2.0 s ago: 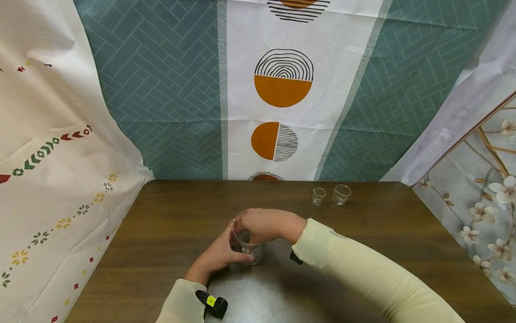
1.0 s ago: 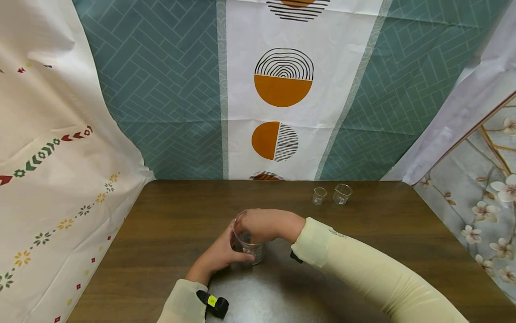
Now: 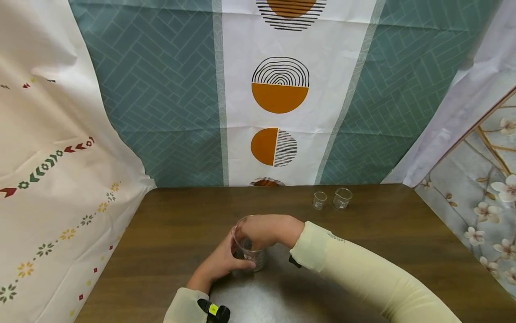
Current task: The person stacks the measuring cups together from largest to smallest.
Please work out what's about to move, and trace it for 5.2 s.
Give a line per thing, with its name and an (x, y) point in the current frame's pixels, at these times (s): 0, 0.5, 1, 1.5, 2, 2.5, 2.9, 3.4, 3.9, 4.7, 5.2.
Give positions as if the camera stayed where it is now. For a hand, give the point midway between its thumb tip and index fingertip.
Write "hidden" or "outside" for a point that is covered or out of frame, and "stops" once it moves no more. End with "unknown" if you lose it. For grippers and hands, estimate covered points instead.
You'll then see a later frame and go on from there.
right hand: (241, 252) (242, 251) (243, 250) (243, 247) (244, 246) (244, 246) (245, 243) (246, 238) (246, 228) (245, 221) (249, 213)

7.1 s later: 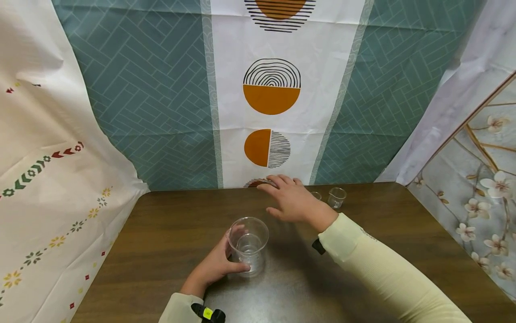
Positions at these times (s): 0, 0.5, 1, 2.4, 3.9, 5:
right hand: (259, 199) (265, 195) (272, 191) (287, 187) (301, 184) (310, 184)

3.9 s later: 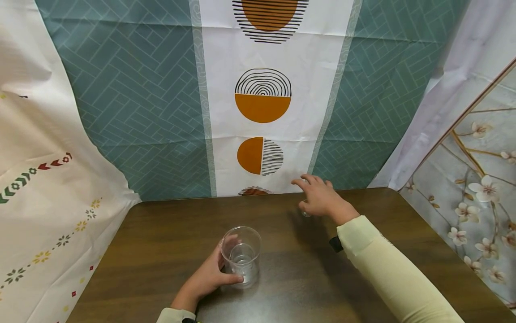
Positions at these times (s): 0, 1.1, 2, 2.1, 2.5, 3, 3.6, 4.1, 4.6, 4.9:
right hand: (295, 192) (303, 191) (313, 191) (313, 192) (316, 193) (319, 196) (321, 200) stops

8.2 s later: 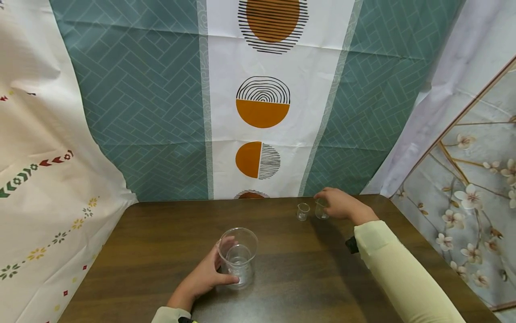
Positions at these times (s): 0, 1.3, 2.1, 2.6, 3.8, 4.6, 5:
small clear measuring cup (second smallest): (322, 208) (315, 210) (310, 212) (305, 213) (297, 216) (293, 216) (288, 218)
right hand: (319, 204) (312, 205) (306, 207) (299, 209) (292, 211) (288, 213) (283, 214)

